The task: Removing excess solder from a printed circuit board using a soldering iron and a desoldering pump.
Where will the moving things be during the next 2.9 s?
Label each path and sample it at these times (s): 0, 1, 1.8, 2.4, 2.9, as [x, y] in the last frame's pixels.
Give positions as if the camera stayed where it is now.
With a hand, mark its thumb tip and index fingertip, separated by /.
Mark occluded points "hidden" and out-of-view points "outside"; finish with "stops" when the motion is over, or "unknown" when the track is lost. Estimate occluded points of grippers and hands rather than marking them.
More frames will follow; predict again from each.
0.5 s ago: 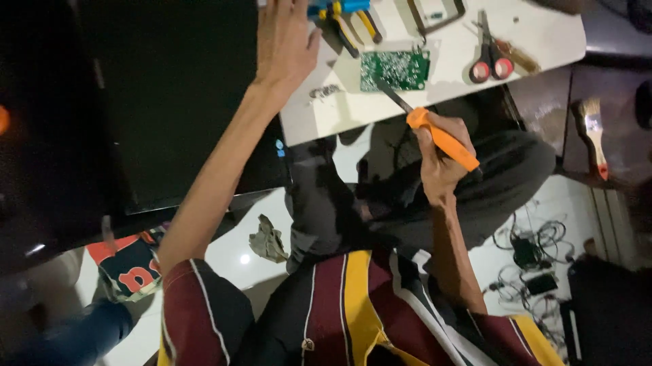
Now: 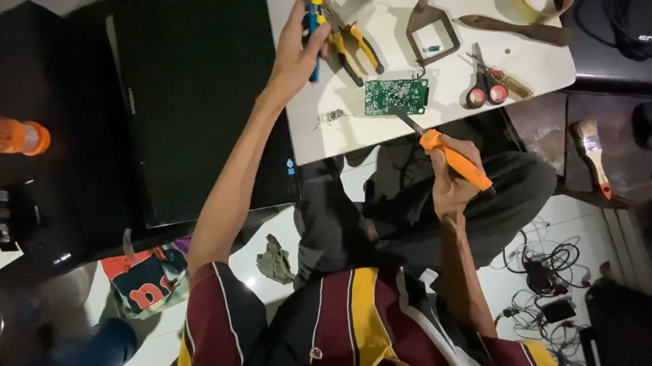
orange soldering iron: [449, 156] [430, 151] [429, 152] [426, 151] [438, 154]
blue desoldering pump: [315, 30] [322, 73] [340, 70] stops
left hand: [329, 29]/outside [312, 52]/[325, 71] [318, 58]/[325, 58] [325, 58]/[331, 67] [319, 54]/[326, 50]
right hand: [432, 150]/[444, 141] [415, 148]/[423, 138] [415, 149]/[424, 139] [411, 150]/[420, 139] [423, 152]/[437, 140]

